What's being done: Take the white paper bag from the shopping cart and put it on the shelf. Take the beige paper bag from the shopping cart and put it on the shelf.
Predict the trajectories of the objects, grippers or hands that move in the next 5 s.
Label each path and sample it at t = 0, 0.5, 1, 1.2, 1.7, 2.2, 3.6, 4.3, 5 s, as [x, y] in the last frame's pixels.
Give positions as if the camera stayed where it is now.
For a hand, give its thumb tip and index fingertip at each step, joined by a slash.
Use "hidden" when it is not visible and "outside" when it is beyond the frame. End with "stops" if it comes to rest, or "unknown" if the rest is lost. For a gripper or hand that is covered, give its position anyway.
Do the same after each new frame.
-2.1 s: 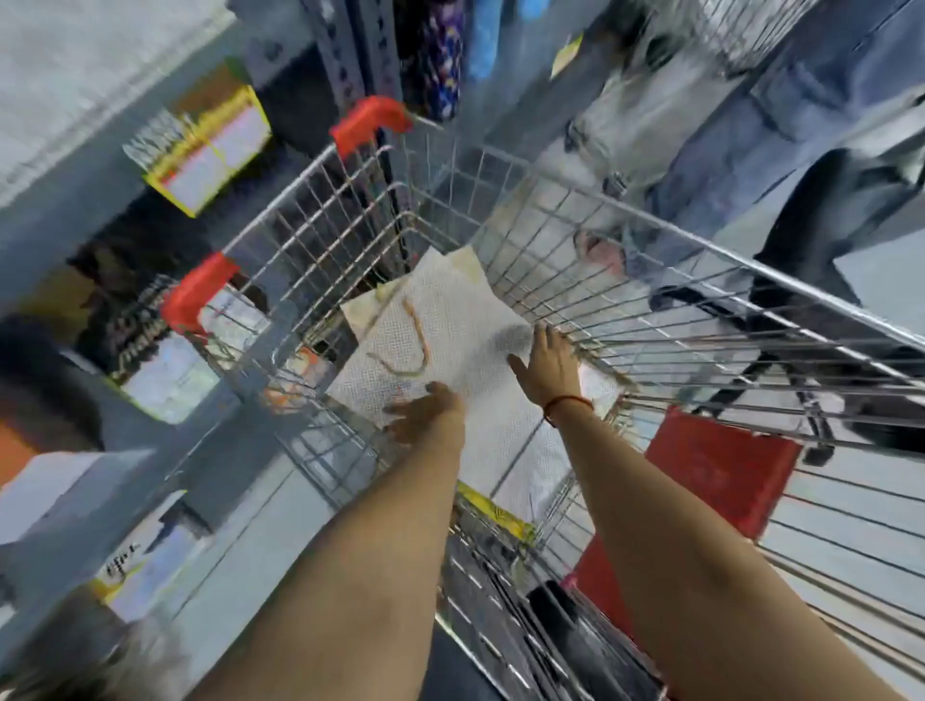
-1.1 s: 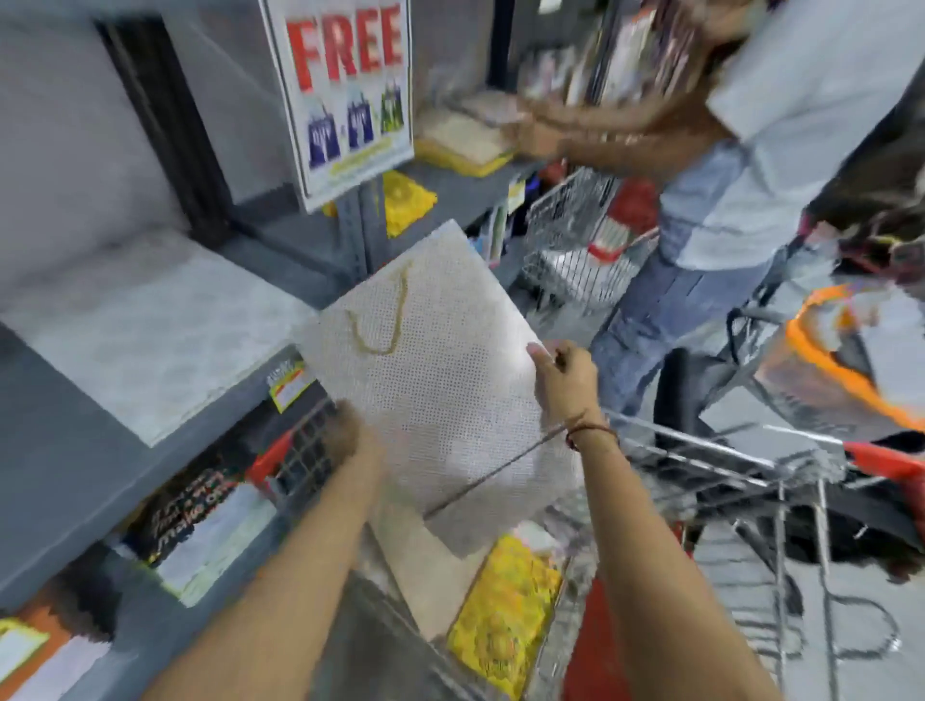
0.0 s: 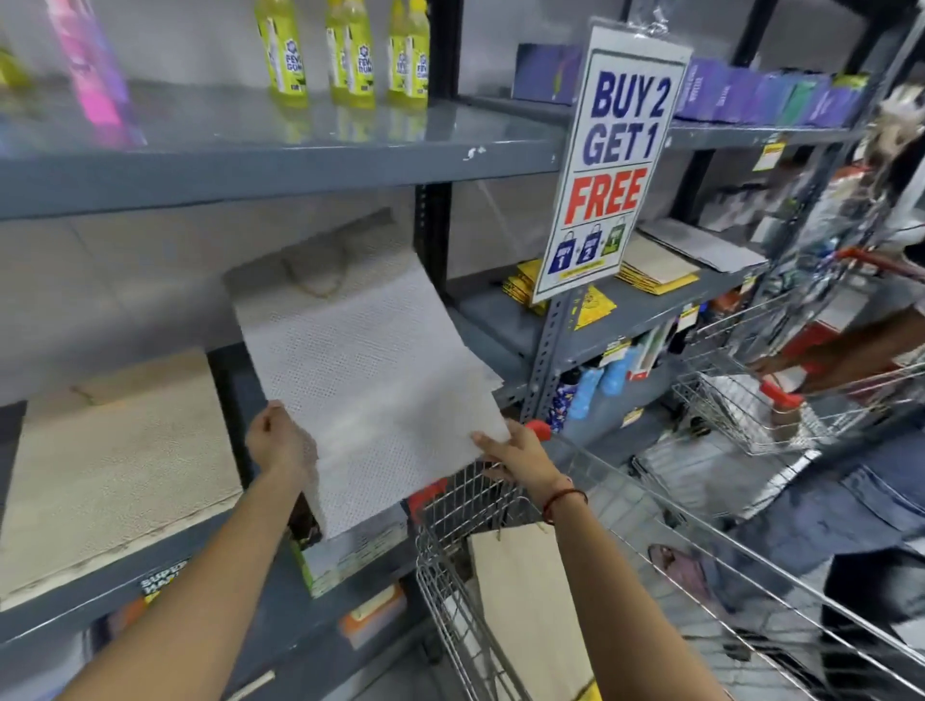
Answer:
white dotted paper bag: [364, 369] [393, 359] stops
beige printed paper bag: [532, 607] [532, 607] [532, 607] [532, 607] [540, 595] [536, 590] [351, 393] [99, 451] [99, 454]
left hand: [277, 401]/[302, 408] [400, 393]/[340, 386] [401, 437]/[362, 394] [417, 441]/[396, 380] [523, 595]/[483, 564] [527, 595]/[483, 604] [285, 401]/[280, 424] [6, 481]/[18, 489] [239, 449]/[230, 418]
right hand: [473, 434]/[477, 428] [483, 382]/[490, 380] [483, 379]/[499, 375] [508, 381]/[532, 365] [580, 611]/[602, 616] [595, 630]/[599, 625] [449, 398]/[451, 400] [221, 422]/[224, 422] [318, 414]/[332, 402]

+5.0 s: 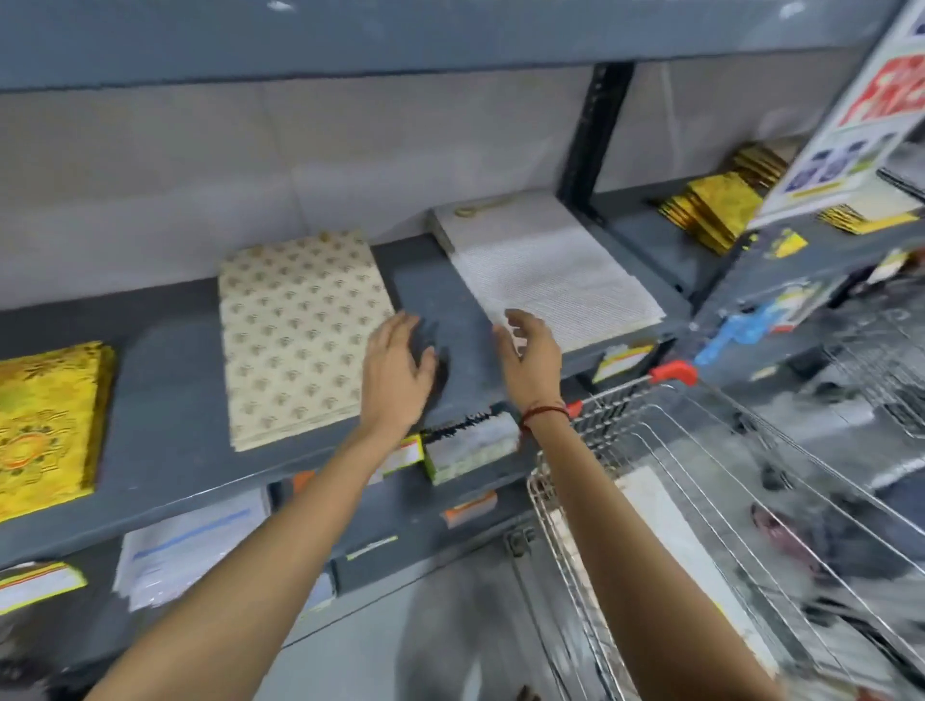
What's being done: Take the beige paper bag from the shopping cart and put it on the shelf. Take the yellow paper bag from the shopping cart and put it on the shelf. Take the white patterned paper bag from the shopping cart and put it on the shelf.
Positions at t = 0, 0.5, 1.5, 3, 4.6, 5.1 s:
yellow floral paper bag: [706, 662] [706, 662] [725, 619] [49, 398] hidden hidden
white paper bag with gold lattice pattern: [676, 556] [676, 556] [676, 556] [676, 556] [676, 556] [740, 542]
left hand: [425, 349]/[413, 318] [710, 509]/[701, 483] [697, 585]/[683, 586] outside [694, 542]/[662, 536] unknown
right hand: [498, 326]/[507, 316] [754, 574]/[755, 577] [731, 648]/[729, 668] [124, 429]/[132, 413] [739, 571]/[737, 567] [687, 566]/[714, 561]

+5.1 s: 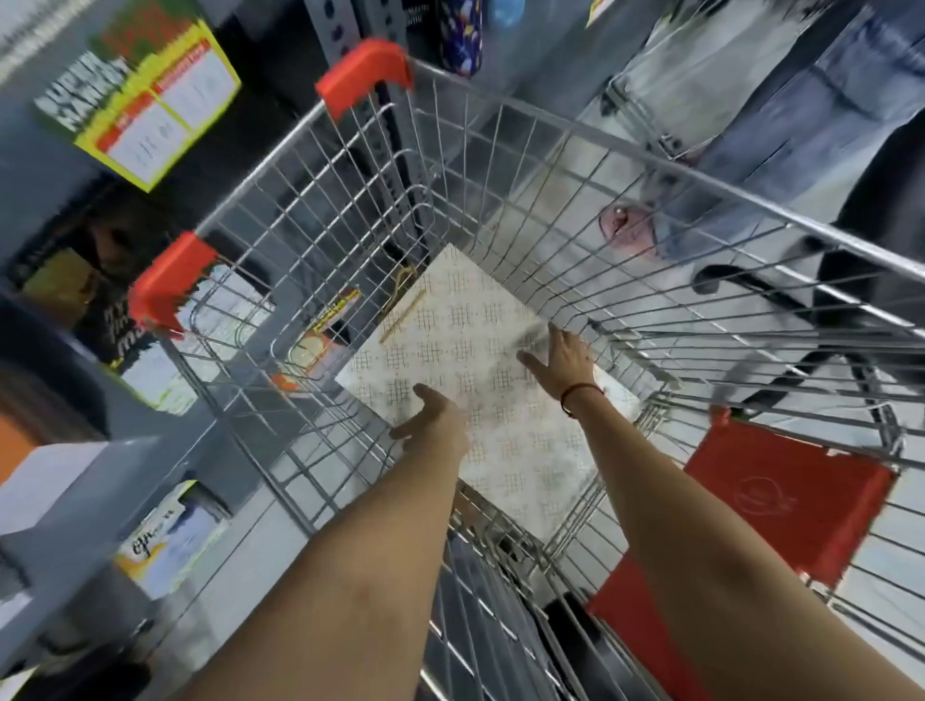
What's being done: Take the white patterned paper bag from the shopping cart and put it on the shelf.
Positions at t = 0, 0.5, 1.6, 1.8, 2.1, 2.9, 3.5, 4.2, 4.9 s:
white paper bag with gold lattice pattern: [484, 383] [469, 357] hidden outside outside outside outside outside outside
right hand: [517, 355]/[553, 327] [547, 317]/[562, 310] unknown

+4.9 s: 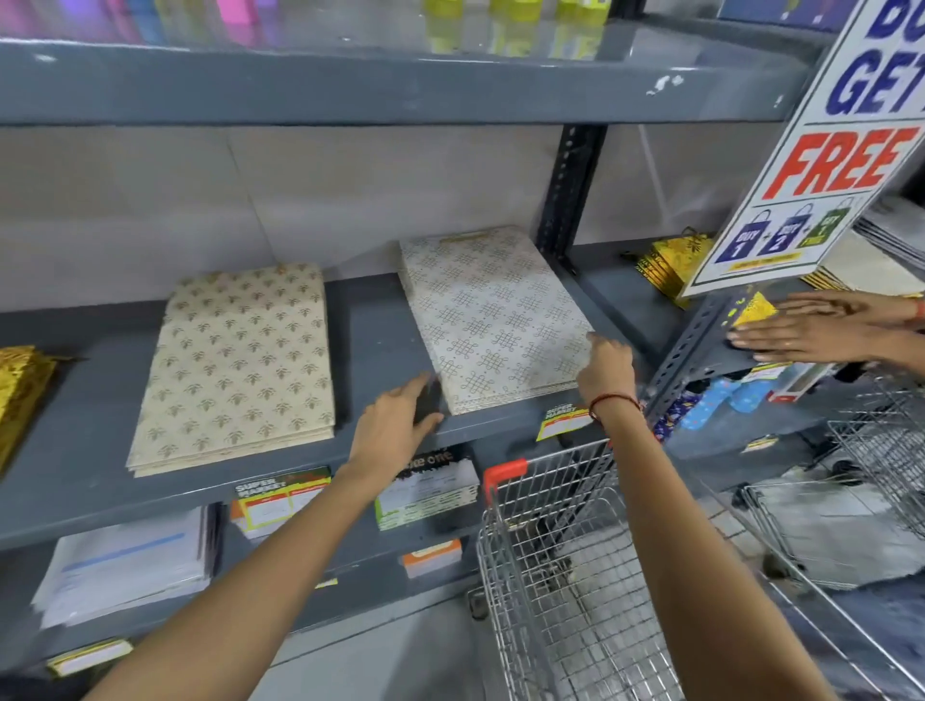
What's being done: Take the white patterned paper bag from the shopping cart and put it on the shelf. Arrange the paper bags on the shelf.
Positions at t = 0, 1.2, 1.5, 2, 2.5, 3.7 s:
beige printed paper bag: [238, 361] [237, 363] [242, 362] [232, 360] [219, 365] [219, 365]
left hand: [440, 412]/[427, 368] [153, 473]/[142, 477] [154, 474]/[152, 458] [139, 475]/[138, 440] outside outside
right hand: [600, 369]/[594, 338] [289, 455]/[313, 418] [296, 449]/[321, 418] [278, 429]/[321, 387] outside/[20, 455] outside

